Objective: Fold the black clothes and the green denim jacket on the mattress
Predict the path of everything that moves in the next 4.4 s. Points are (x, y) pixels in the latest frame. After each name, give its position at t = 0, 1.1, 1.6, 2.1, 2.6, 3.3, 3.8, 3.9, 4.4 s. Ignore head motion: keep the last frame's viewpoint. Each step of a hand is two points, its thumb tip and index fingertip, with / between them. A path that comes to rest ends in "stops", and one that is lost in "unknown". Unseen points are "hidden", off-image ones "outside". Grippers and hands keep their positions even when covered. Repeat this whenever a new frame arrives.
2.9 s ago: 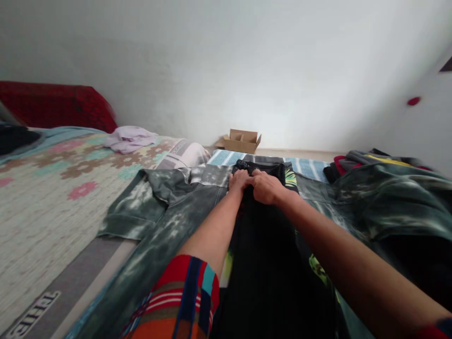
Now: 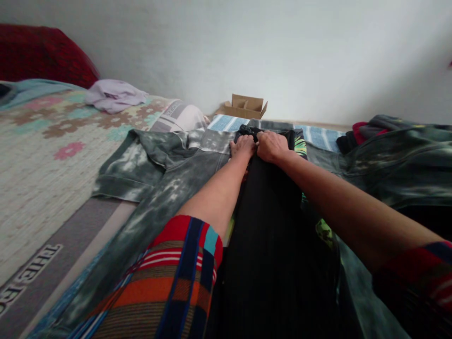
black fruit-print jacket: (274, 217) (257, 216) (264, 231) (277, 249) (284, 256) (282, 256) (283, 273) (284, 269) (281, 255)
left hand: (257, 142)/(254, 143) (251, 136)/(252, 137) (260, 274)/(256, 234) (245, 333)/(232, 277) (242, 337)/(236, 280) (206, 328)/(219, 289) outside outside outside
right hand: (259, 143)/(259, 141) (243, 166)/(249, 161) (246, 167)/(251, 158) (249, 229)/(255, 211) (252, 272)/(253, 231) outside/(253, 252) outside/(242, 320) outside outside

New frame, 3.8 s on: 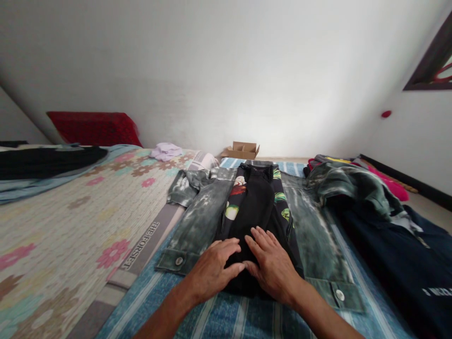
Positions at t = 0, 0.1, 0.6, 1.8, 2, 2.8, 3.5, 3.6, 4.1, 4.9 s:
left hand: (241, 267)/(243, 254) (237, 276)/(243, 255) (226, 293)/(243, 257) (236, 270)/(246, 254) (236, 265)/(246, 257) (239, 252)/(239, 255) (237, 262)/(244, 255) (237, 266)/(247, 254) (231, 277)/(251, 258) (232, 271)/(250, 251)
right hand: (246, 264)/(244, 239) (249, 275)/(245, 246) (248, 287)/(240, 261) (258, 272)/(245, 248) (255, 263)/(246, 244) (246, 259)/(244, 242) (250, 259)/(247, 239) (252, 262)/(247, 240) (272, 275)/(263, 254) (255, 266)/(249, 249)

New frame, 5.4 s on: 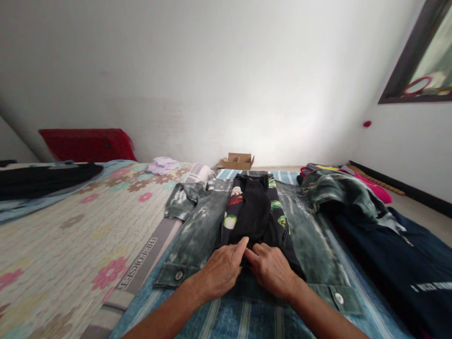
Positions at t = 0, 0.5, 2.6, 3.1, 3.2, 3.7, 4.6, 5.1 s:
black fruit-print jacket: (256, 221) (259, 237) (261, 206) (259, 212) stops
left hand: (236, 267)/(249, 240) (253, 215)/(257, 213) unknown
right hand: (250, 262)/(243, 251) (263, 276)/(255, 270) (250, 178)/(253, 176) (250, 192)/(251, 192) (250, 194)/(251, 194) stops

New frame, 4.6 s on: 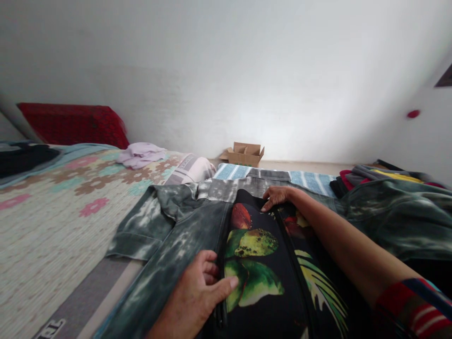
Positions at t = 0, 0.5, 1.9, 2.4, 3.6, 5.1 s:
black fruit-print jacket: (284, 259) (284, 259) outside outside outside outside
left hand: (235, 274)/(221, 260) (252, 219)/(245, 228) unknown
right hand: (263, 213)/(265, 209) (263, 214)/(264, 211) outside outside unknown

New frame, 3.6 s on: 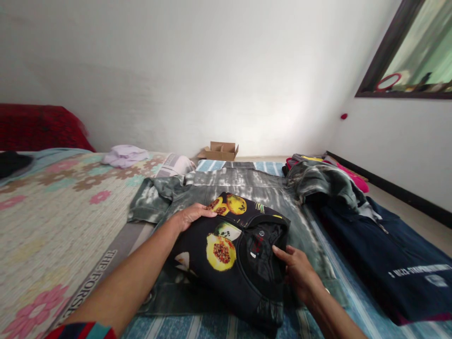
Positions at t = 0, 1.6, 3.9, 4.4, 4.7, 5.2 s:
black fruit-print jacket: (237, 247) (268, 248) stops
left hand: (218, 216)/(218, 217) (296, 282)/(296, 270) (294, 260)/(283, 235) (293, 262)/(280, 235) (287, 260)/(281, 237) (278, 255)/(279, 234)

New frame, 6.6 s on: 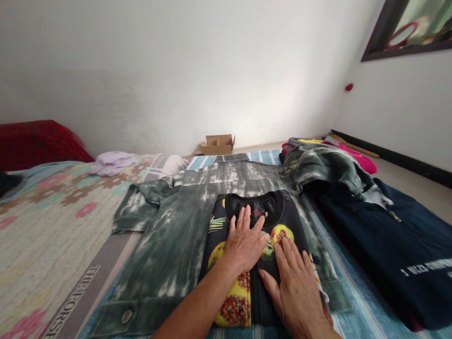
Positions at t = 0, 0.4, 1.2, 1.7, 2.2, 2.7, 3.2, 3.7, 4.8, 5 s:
black fruit-print jacket: (259, 252) (256, 252) (256, 251) (257, 253) (257, 253) (257, 254) (257, 252) (256, 253) (252, 246) (253, 248)
right hand: (264, 272)/(274, 243) (264, 273)/(274, 245) (262, 273)/(273, 243) (264, 272)/(274, 244) (265, 271)/(273, 244) (266, 269)/(273, 243) (267, 268)/(274, 242) (267, 267)/(274, 240) (263, 263)/(272, 237) (272, 254)/(277, 237)

